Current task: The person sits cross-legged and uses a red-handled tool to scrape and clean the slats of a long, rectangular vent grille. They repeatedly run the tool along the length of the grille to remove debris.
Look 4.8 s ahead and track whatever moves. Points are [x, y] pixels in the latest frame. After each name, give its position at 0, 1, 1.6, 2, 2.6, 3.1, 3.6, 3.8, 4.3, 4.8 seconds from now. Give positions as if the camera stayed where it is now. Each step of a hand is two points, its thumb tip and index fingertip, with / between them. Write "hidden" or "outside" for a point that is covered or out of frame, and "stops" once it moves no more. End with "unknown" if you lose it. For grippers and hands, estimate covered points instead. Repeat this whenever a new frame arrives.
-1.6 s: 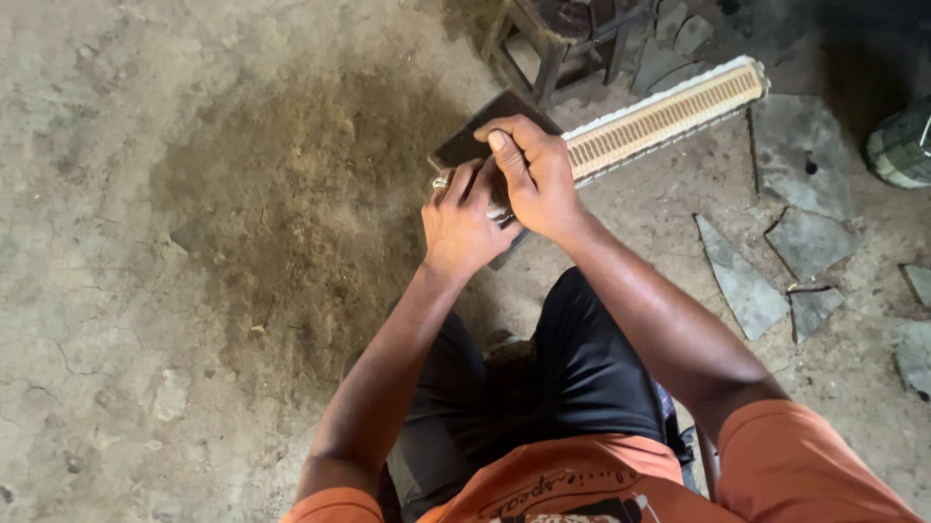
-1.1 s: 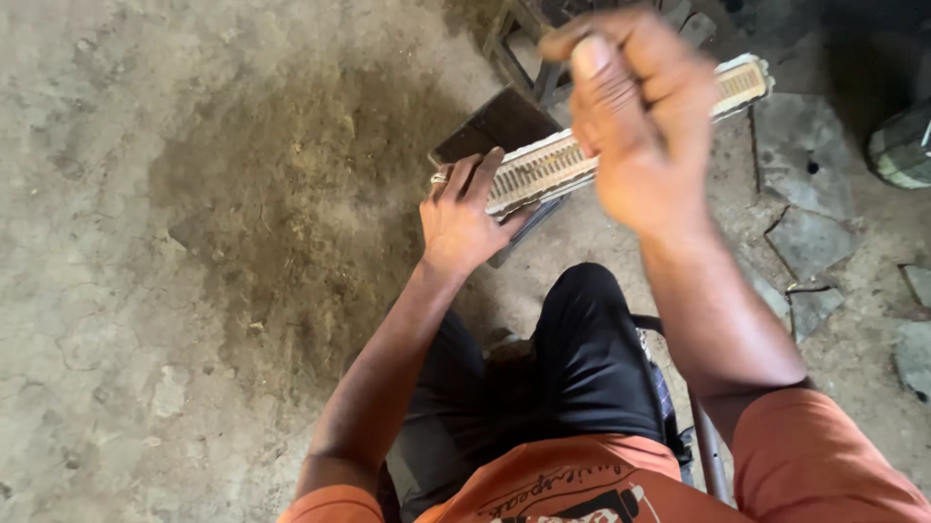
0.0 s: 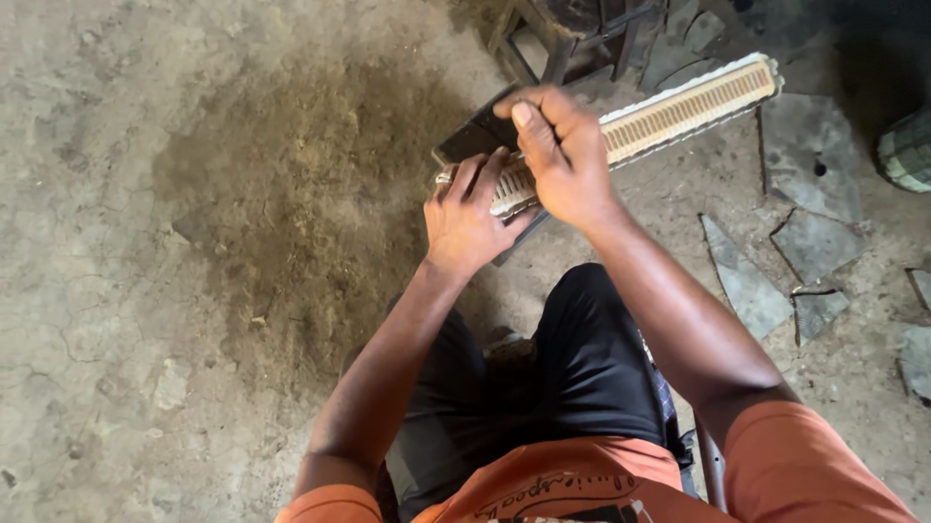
right hand: [513, 108]/[502, 114] outside/[849, 63] outside/[839, 66] outside/[845, 64] outside/[841, 72] outside/[830, 62] outside/[829, 57] outside/[829, 58] outside/[899, 53] outside/[892, 74]

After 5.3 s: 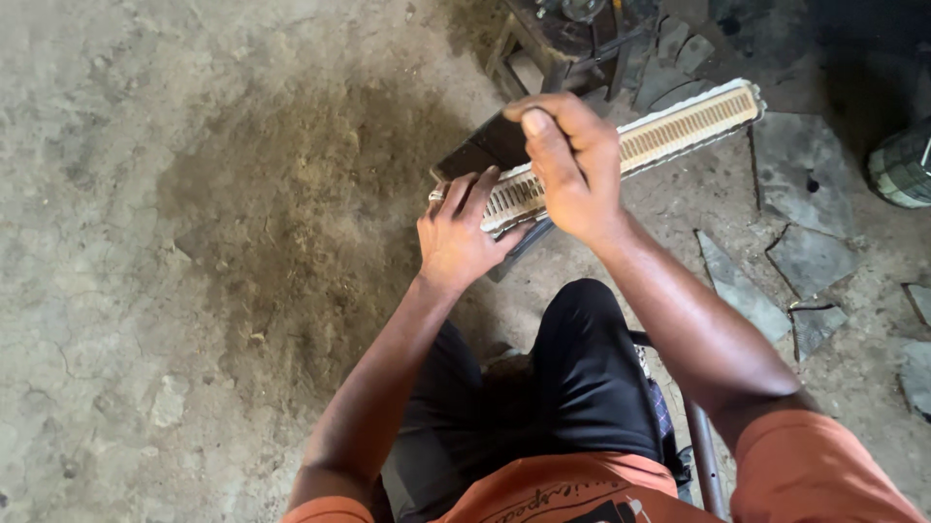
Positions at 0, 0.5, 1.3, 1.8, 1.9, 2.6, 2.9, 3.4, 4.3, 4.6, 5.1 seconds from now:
red-handled scraping tool: hidden hidden [519, 181] [519, 181] [519, 181] [540, 155] [512, 173] [504, 134] [510, 144] [516, 166] [513, 172]
left hand: [526, 223]/[496, 169] [522, 222]/[493, 170] [523, 218]/[490, 165] [515, 215]/[488, 145] [516, 207]/[492, 140] [544, 170]/[547, 113] [518, 187]/[517, 147] [524, 160]/[508, 108] [529, 167]/[512, 117] [529, 179]/[517, 142] [527, 188]/[516, 144]
right hand: [533, 114]/[514, 113] [502, 147]/[488, 148] [524, 149]/[510, 124] [555, 196]/[556, 138] [552, 199]/[553, 139] [538, 202]/[539, 137] [538, 197]/[540, 140] [535, 201]/[540, 141] [543, 203]/[547, 146] stops

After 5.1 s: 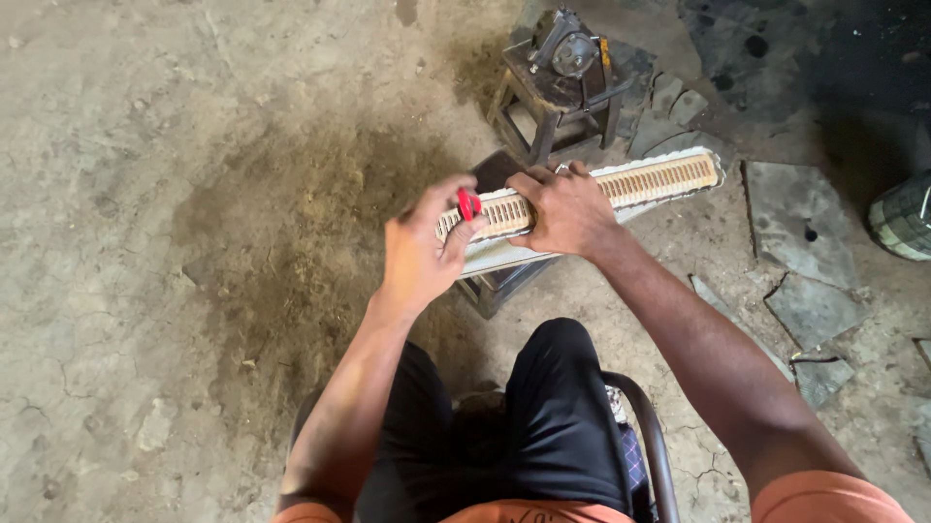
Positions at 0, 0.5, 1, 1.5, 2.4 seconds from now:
red-handled scraping tool: [468, 205] [474, 219] [465, 200] [470, 224] [470, 221]
left hand: [483, 220]/[469, 180] [479, 233]/[476, 199] [482, 220]/[465, 179] [478, 237]/[469, 203] [479, 234]/[470, 198]

